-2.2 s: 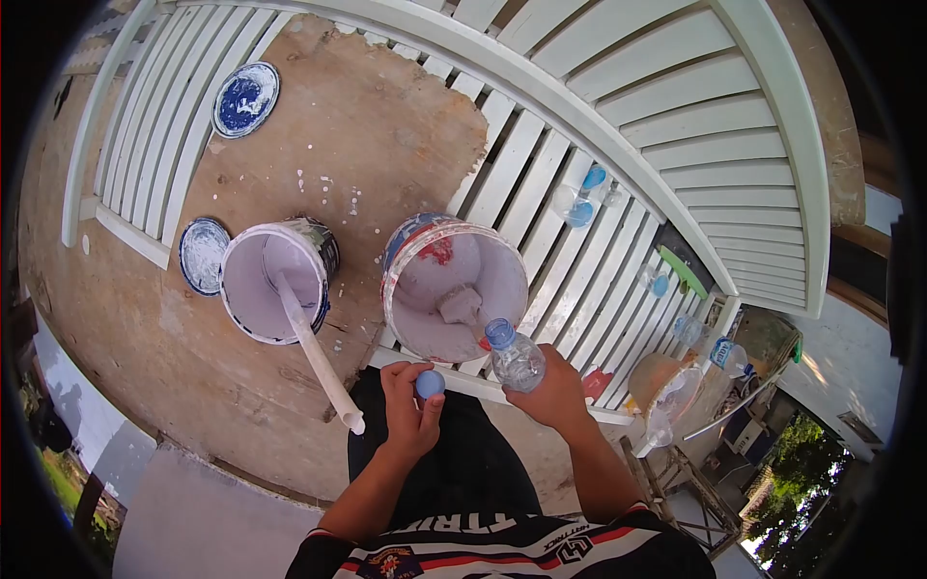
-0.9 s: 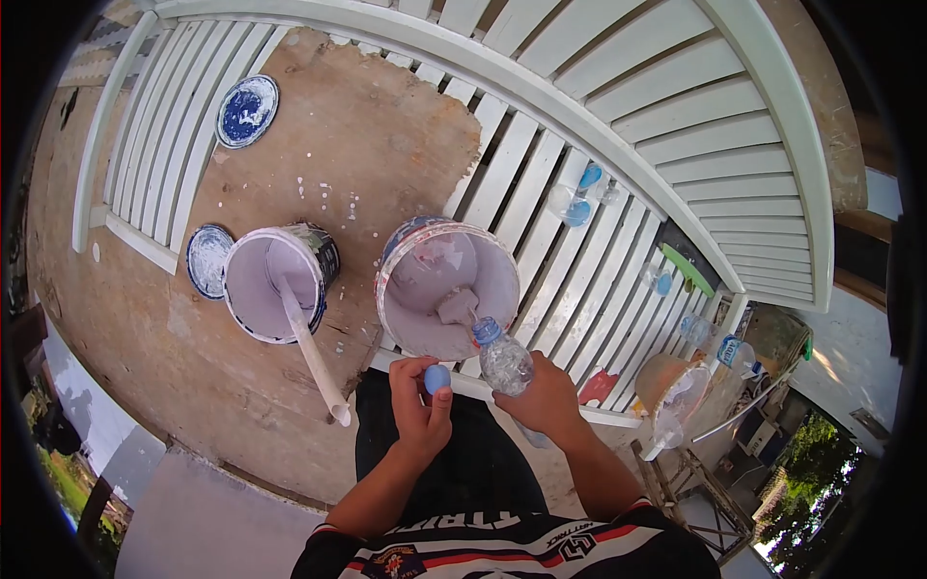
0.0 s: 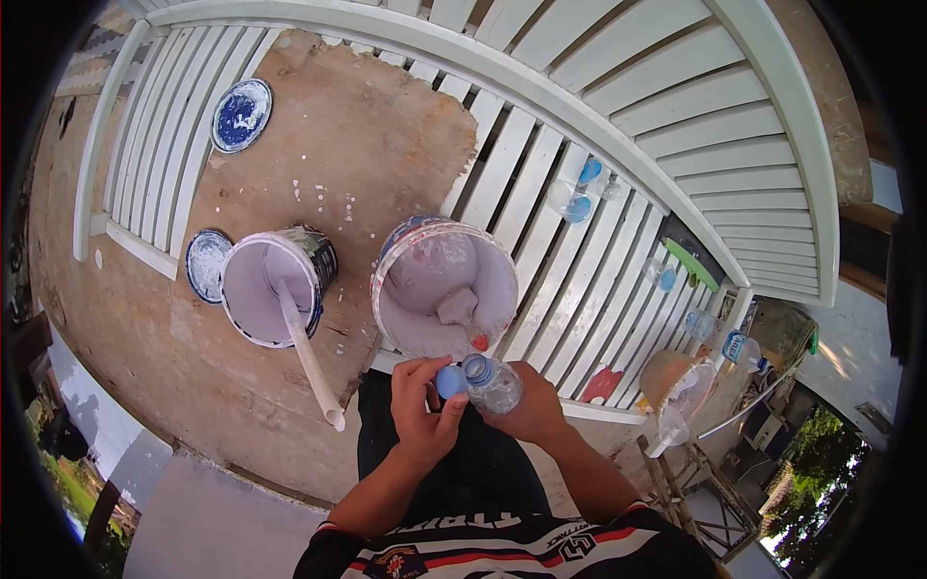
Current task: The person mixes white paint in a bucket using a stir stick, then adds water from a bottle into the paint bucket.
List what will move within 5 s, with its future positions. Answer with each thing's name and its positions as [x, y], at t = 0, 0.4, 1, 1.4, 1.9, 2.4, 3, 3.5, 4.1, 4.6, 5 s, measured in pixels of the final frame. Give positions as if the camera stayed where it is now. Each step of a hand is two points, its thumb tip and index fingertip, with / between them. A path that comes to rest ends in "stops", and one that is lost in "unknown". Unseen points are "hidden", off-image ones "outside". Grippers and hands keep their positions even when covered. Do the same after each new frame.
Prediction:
clear plastic water bottle: [495, 385] [499, 399] [523, 408] [527, 409] [548, 457] [567, 232] [433, 171] stops
blue bottle cap: [450, 382] [480, 391] [532, 408] [541, 401] [575, 456] [596, 260] [454, 163] stops
paintbrush with red-tipped handle: [462, 314] [462, 314] [462, 314] [462, 314] [462, 314] [462, 314] [462, 314] [461, 312] [462, 293] [439, 284] [456, 268]
left hand: [472, 394]/[444, 358] [495, 402]/[468, 371] [527, 435]/[531, 388] [542, 424]/[531, 383] [556, 489]/[587, 440] [454, 414]/[452, 409] [412, 371]/[379, 345] [395, 336]/[373, 308] stops
right hand: [482, 411]/[502, 370] [484, 416]/[503, 378] [502, 431]/[517, 384] [505, 430]/[521, 385] [546, 479]/[520, 442] [543, 256]/[571, 206] [435, 203]/[454, 139] [476, 370]/[476, 349] [483, 316]/[484, 311] [450, 299]/[451, 294] [462, 303]/[466, 299]

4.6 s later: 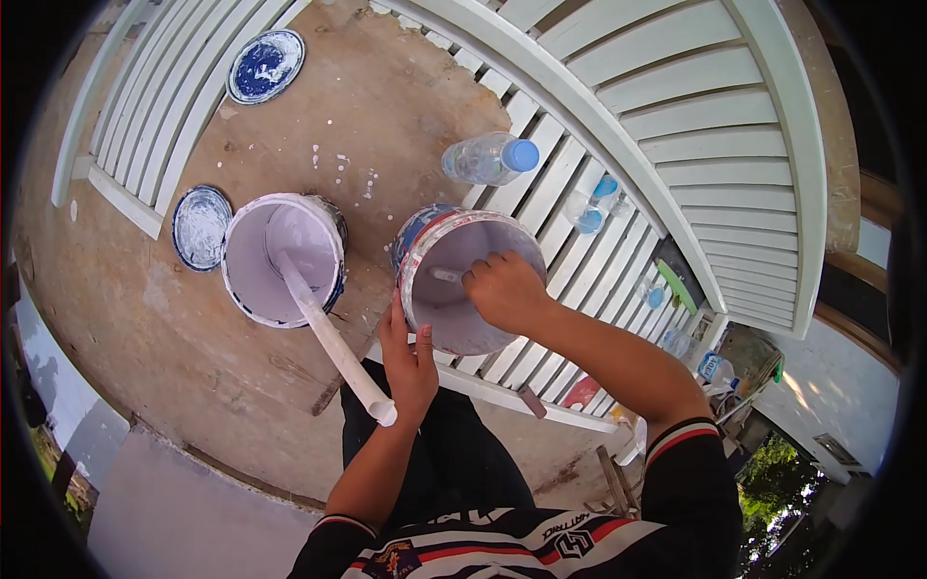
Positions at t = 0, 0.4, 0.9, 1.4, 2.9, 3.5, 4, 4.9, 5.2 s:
paintbrush with red-tipped handle: [453, 276] [473, 263] [474, 246] [463, 246] hidden [448, 289] [466, 248] [439, 280] [473, 249]
right hand: [481, 292]/[481, 288] [492, 298]/[495, 295] [491, 278]/[494, 277] [483, 271]/[489, 267] [489, 293]/[491, 284] [474, 294]/[478, 288] [493, 279]/[496, 277] [471, 298]/[475, 294] [488, 289]/[491, 285]

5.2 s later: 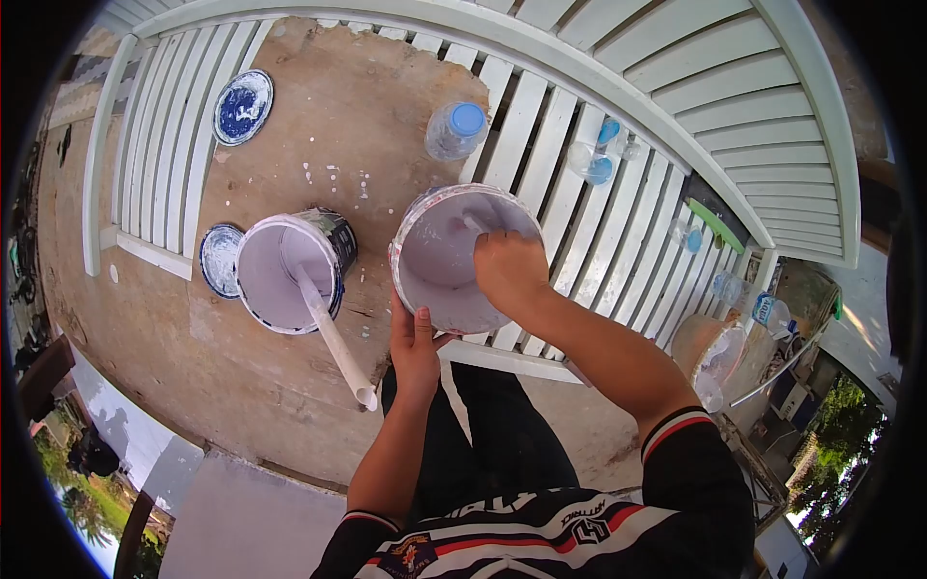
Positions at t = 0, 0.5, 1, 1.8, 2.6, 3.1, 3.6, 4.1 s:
paintbrush with red-tipped handle: [477, 224] [478, 227] [474, 224] [442, 256] [463, 231] [485, 245] [471, 251] [479, 231]
right hand: [485, 262]/[490, 257] [484, 260]/[485, 257] [482, 262]/[488, 258] [455, 258]/[465, 255] [474, 252]/[489, 253] [520, 258]/[526, 259] [481, 283]/[484, 276] [480, 259]/[492, 259]

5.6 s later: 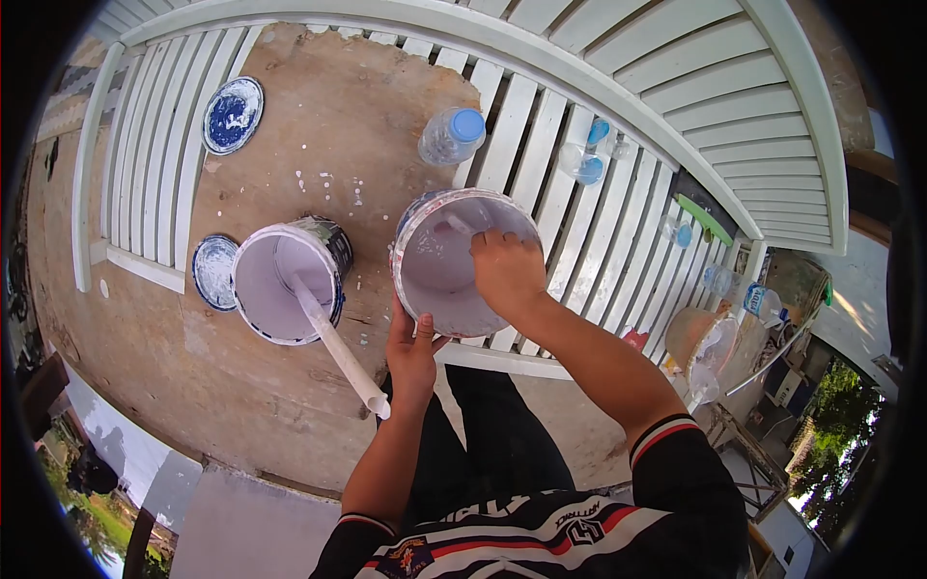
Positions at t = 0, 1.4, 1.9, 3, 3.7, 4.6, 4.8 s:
red and blue paint bucket: [466, 262] [467, 261] [467, 262] [466, 263] [496, 281] [742, 503] [733, 533]
paintbrush with red-tipped handle: [462, 229] [441, 256] [441, 270] [460, 254] [485, 292] [798, 543] [797, 541]
left hand: [427, 314]/[403, 286] [428, 312]/[399, 286] [428, 312]/[400, 288] [429, 314]/[386, 289] [441, 320]/[423, 297] outside/[694, 562] outside
right hand: [479, 259]/[482, 255] [457, 263]/[467, 260] [453, 275]/[460, 270] [475, 278]/[476, 270] [500, 322]/[504, 312] [771, 563]/[788, 546] [767, 563]/[786, 545]

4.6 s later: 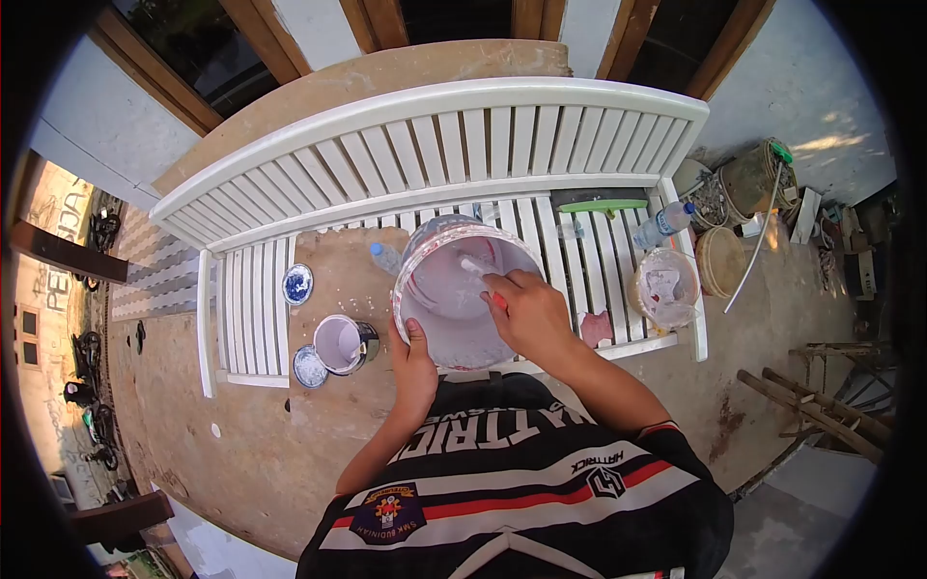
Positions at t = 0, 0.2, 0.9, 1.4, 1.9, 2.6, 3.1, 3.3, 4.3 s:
red and blue paint bucket: [466, 292] [468, 307] [449, 314] [448, 316] [426, 302] [419, 303] [406, 306] [410, 306] [519, 397]
paintbrush with red-tipped handle: [479, 272] [473, 271] [436, 301] [413, 326] [438, 311] [395, 270] [393, 293] [414, 298] [517, 401]
left hand: [406, 321]/[404, 304] [407, 334]/[405, 318] [383, 343]/[381, 322] [378, 336]/[380, 315] [358, 323]/[361, 302] [345, 320]/[351, 298] [336, 325]/[336, 300] [337, 324]/[339, 299] [460, 392]/[458, 359]
right hand: [488, 299]/[489, 282] [478, 299]/[478, 281] [444, 311]/[440, 292] [436, 361]/[422, 351] [442, 345]/[438, 336] [401, 309]/[391, 290] [413, 329]/[399, 316] [426, 332]/[416, 319] [517, 436]/[514, 419]

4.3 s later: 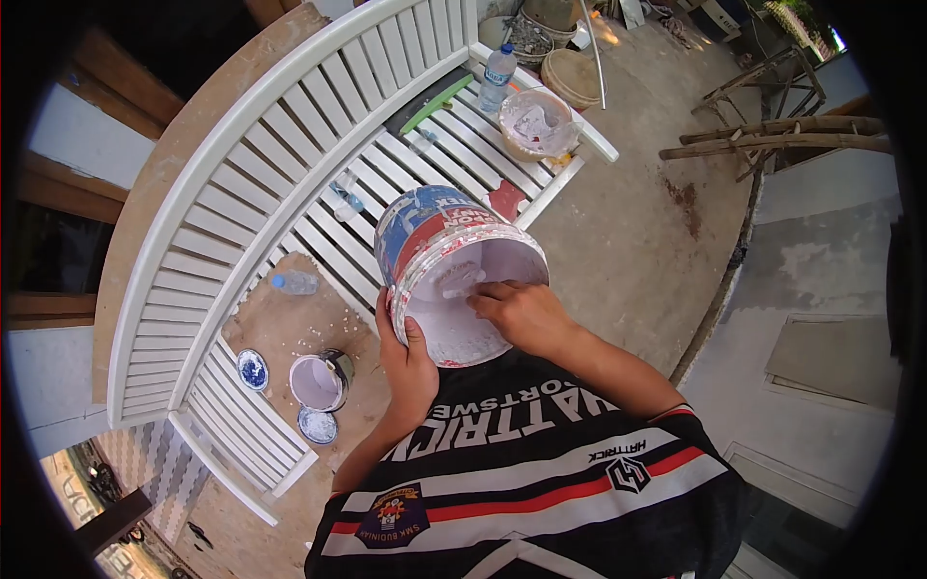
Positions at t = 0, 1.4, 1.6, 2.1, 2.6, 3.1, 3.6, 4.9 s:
red and blue paint bucket: [463, 281] [806, 272] [811, 275] [824, 268] [826, 244] [835, 232] [837, 225] [834, 215]
paintbrush with red-tipped handle: [465, 285] [805, 276] [815, 278] [826, 272] [827, 243] [833, 233] [835, 226] [840, 224]
left hand: [405, 314]/[384, 291] [807, 250]/[803, 246] [813, 252]/[808, 249] [827, 248]/[822, 244] [824, 228]/[824, 225] [832, 217]/[835, 218] [832, 209]/[836, 208] [829, 201]/[832, 200]
right hand: [492, 315]/[477, 303] [804, 282]/[803, 281] [813, 282]/[813, 284] [825, 276]/[824, 278] [827, 244]/[827, 246] [832, 235]/[833, 236] [834, 228]/[836, 228] [843, 231]/[842, 232]

